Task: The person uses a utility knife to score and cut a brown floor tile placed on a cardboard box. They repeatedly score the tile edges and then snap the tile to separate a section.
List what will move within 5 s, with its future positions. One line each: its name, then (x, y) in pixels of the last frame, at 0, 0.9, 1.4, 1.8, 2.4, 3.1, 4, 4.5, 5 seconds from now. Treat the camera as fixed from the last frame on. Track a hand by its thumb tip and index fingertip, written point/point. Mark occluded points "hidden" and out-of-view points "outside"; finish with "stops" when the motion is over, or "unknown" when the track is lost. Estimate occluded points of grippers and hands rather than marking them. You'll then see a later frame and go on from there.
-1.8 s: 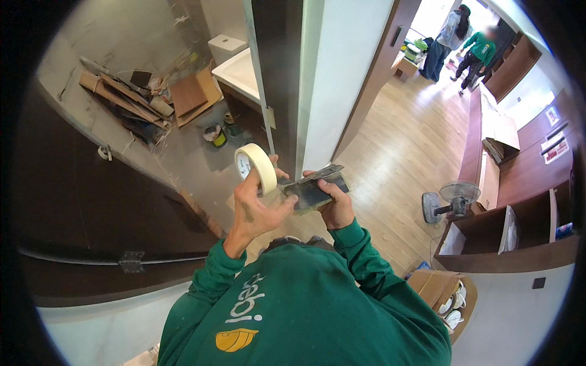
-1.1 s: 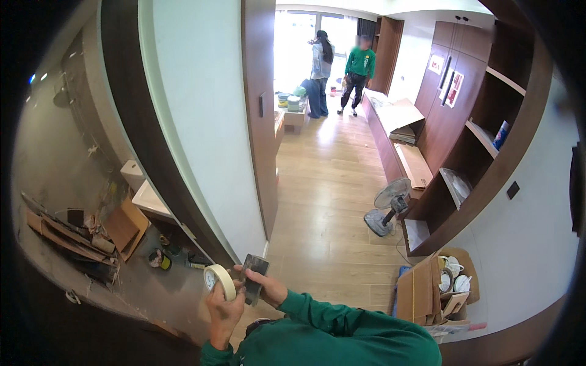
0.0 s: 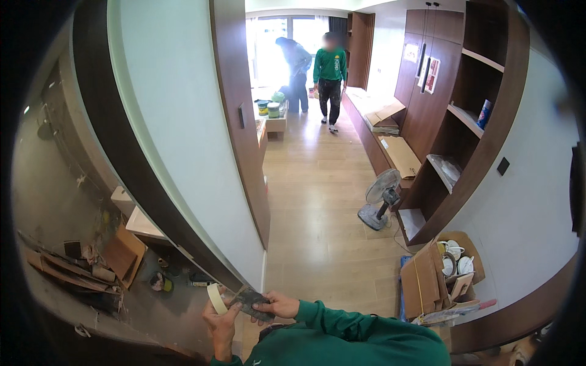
roll of masking tape: (217, 299) (203, 316) (197, 323) (174, 335) (154, 327) (152, 299) (129, 290) (119, 287) (123, 290)
flat gray metal scraper blades: (254, 305) (228, 310) (218, 322) (213, 313) (170, 324) (162, 306) (158, 274) (145, 277) (151, 294)
left hand: (237, 305)/(222, 288) (219, 314)/(205, 305) (212, 321)/(201, 313) (180, 353)/(171, 322) (156, 325)/(151, 311) (156, 283)/(167, 279) (136, 281)/(139, 266) (119, 276)/(127, 268) (129, 280)/(141, 276)
right hand: (252, 305)/(250, 312) (238, 331)/(222, 295) (233, 330)/(212, 305) (218, 324)/(207, 321) (170, 332)/(160, 318) (168, 309)/(156, 298) (149, 282)/(152, 276) (135, 288)/(139, 281) (142, 296)/(144, 290)

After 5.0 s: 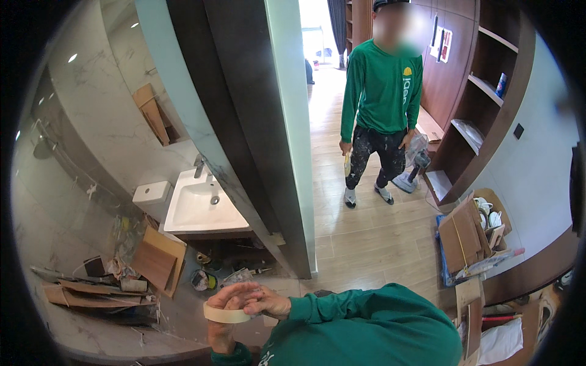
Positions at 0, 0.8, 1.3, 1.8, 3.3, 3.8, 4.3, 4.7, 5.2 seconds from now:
roll of masking tape: (227, 313) (232, 316) (231, 315) (239, 360) (203, 356) (174, 339) (201, 336) (177, 340) (168, 327)
flat gray metal scraper blades: (251, 302) (261, 293) (257, 304) (266, 287) (209, 296) (188, 290) (201, 252) (216, 223) (230, 199)
left hand: (237, 297)/(246, 286) (247, 300)/(247, 276) (220, 279)/(238, 264) (225, 295)/(217, 281) (200, 301)/(200, 298) (175, 291)/(181, 291) (209, 332)/(210, 332) (189, 336)/(191, 339) (182, 320)/(183, 327)
right hand: (244, 309)/(236, 300) (250, 311)/(240, 298) (245, 312)/(233, 307) (267, 295)/(254, 296) (216, 303)/(213, 282) (193, 293)/(183, 284) (197, 249)/(201, 254) (210, 227)/(217, 222) (224, 203)/(231, 195)

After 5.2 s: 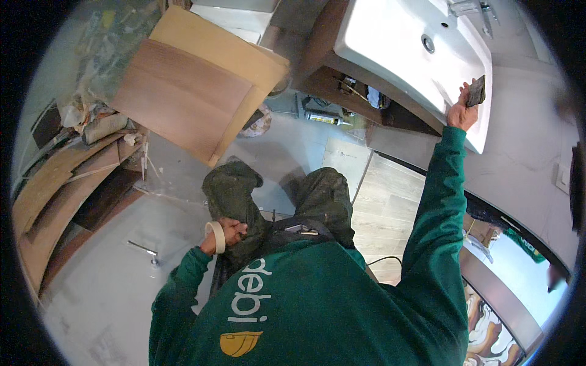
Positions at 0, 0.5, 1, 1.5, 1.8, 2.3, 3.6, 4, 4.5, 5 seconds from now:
roll of masking tape: (215, 238) (241, 182) (258, 169) (260, 213) (247, 182) (227, 186) (254, 204) stops
flat gray metal scraper blades: (476, 91) (490, 88) (509, 90) (496, 56) (486, 43) (492, 41) (269, 144) (261, 152) (268, 149) (270, 150)
left hand: (246, 222)/(245, 233) (267, 184)/(260, 176) (280, 171)/(270, 157) (263, 170)/(252, 164) (249, 130)/(231, 124) (228, 139)/(203, 135) (272, 154)/(250, 139) (262, 149)/(253, 138) (248, 148)/(254, 142) (253, 150)/(255, 141)
right hand: (466, 86)/(473, 82) (475, 86)/(479, 77) (499, 82)/(504, 70) (483, 60)/(493, 50) (475, 55)/(481, 45) (480, 51)/(486, 42) (267, 154)/(268, 147) (266, 165)/(262, 144) (274, 150)/(271, 140) (277, 146)/(276, 139)

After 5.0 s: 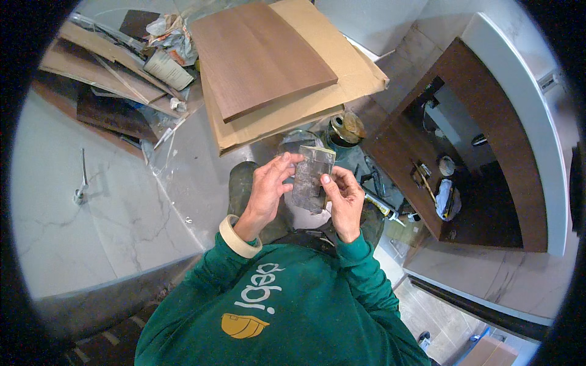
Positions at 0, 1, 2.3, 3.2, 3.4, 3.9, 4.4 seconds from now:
roll of masking tape: (240, 237) (211, 238) (202, 212) (224, 195) (266, 150) (189, 218) (187, 203)
flat gray metal scraper blades: (311, 178) (302, 117) (288, 100) (375, 147) (360, 158) (312, 101) (261, 119)
left hand: (289, 158)/(299, 154) (241, 154)/(243, 149) (212, 116)/(233, 117) (287, 135)/(280, 102) (326, 113)/(324, 80) (234, 146)/(224, 116) (206, 110)/(225, 116)
right hand: (324, 177)/(327, 170) (315, 132)/(306, 103) (296, 122)/(284, 88) (382, 148)/(382, 134) (368, 157)/(361, 142) (320, 121)/(317, 89) (265, 133)/(248, 111)

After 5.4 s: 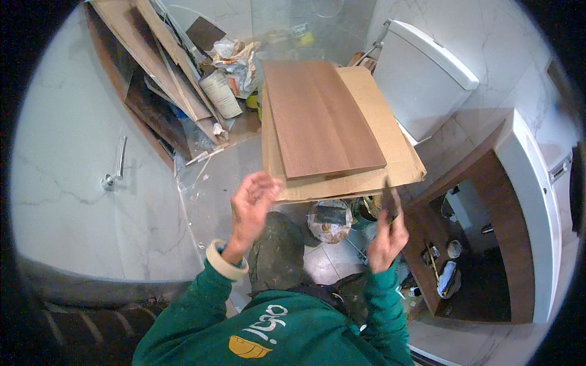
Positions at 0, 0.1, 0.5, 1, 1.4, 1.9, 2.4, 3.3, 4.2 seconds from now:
roll of masking tape: (226, 261) (233, 273) (244, 271) (213, 274) (218, 270) (229, 263) (247, 212) (309, 184) (222, 246)
flat gray metal scraper blades: (389, 201) (364, 215) (308, 227) (257, 206) (268, 198) (294, 190) (329, 174) (370, 168) (285, 165)
left hand: (277, 188)/(269, 174) (300, 215)/(290, 193) (316, 233)/(311, 207) (264, 206)/(260, 189) (275, 206)/(271, 179) (292, 203)/(301, 172) (311, 190)/(336, 167) (357, 171)/(380, 162) (284, 183)/(296, 148)
right hand: (380, 213)/(389, 192) (358, 223)/(363, 203) (296, 256)/(315, 212) (338, 188)/(354, 160) (366, 177)/(383, 159) (366, 178)/(385, 162) (365, 256)/(375, 246) (356, 273)/(364, 265) (368, 240)/(375, 229)

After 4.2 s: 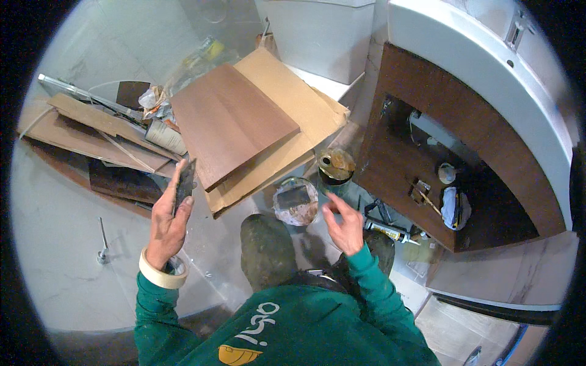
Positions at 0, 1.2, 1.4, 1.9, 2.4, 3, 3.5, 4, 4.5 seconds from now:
roll of masking tape: (163, 270) (186, 272) (193, 243) (206, 213) (216, 207) (178, 271) (237, 269) (222, 246) (200, 269)
flat gray metal scraper blades: (184, 187) (204, 195) (228, 170) (253, 162) (260, 158) (230, 208) (322, 221) (329, 222) (325, 219)
left hand: (191, 201)/(186, 168) (210, 206)/(199, 171) (219, 191)/(231, 158) (247, 175)/(260, 150) (256, 172)/(268, 145) (216, 228)/(228, 195) (300, 247)/(294, 196) (263, 202)/(240, 166) (230, 216)/(204, 189)
right hand: (325, 210)/(329, 195) (291, 159)/(296, 125) (282, 186)/(284, 155) (354, 236)/(357, 225) (342, 245)/(344, 237) (317, 245)/(320, 232) (329, 217)/(325, 192) (332, 215)/(324, 197) (323, 213)/(321, 195)

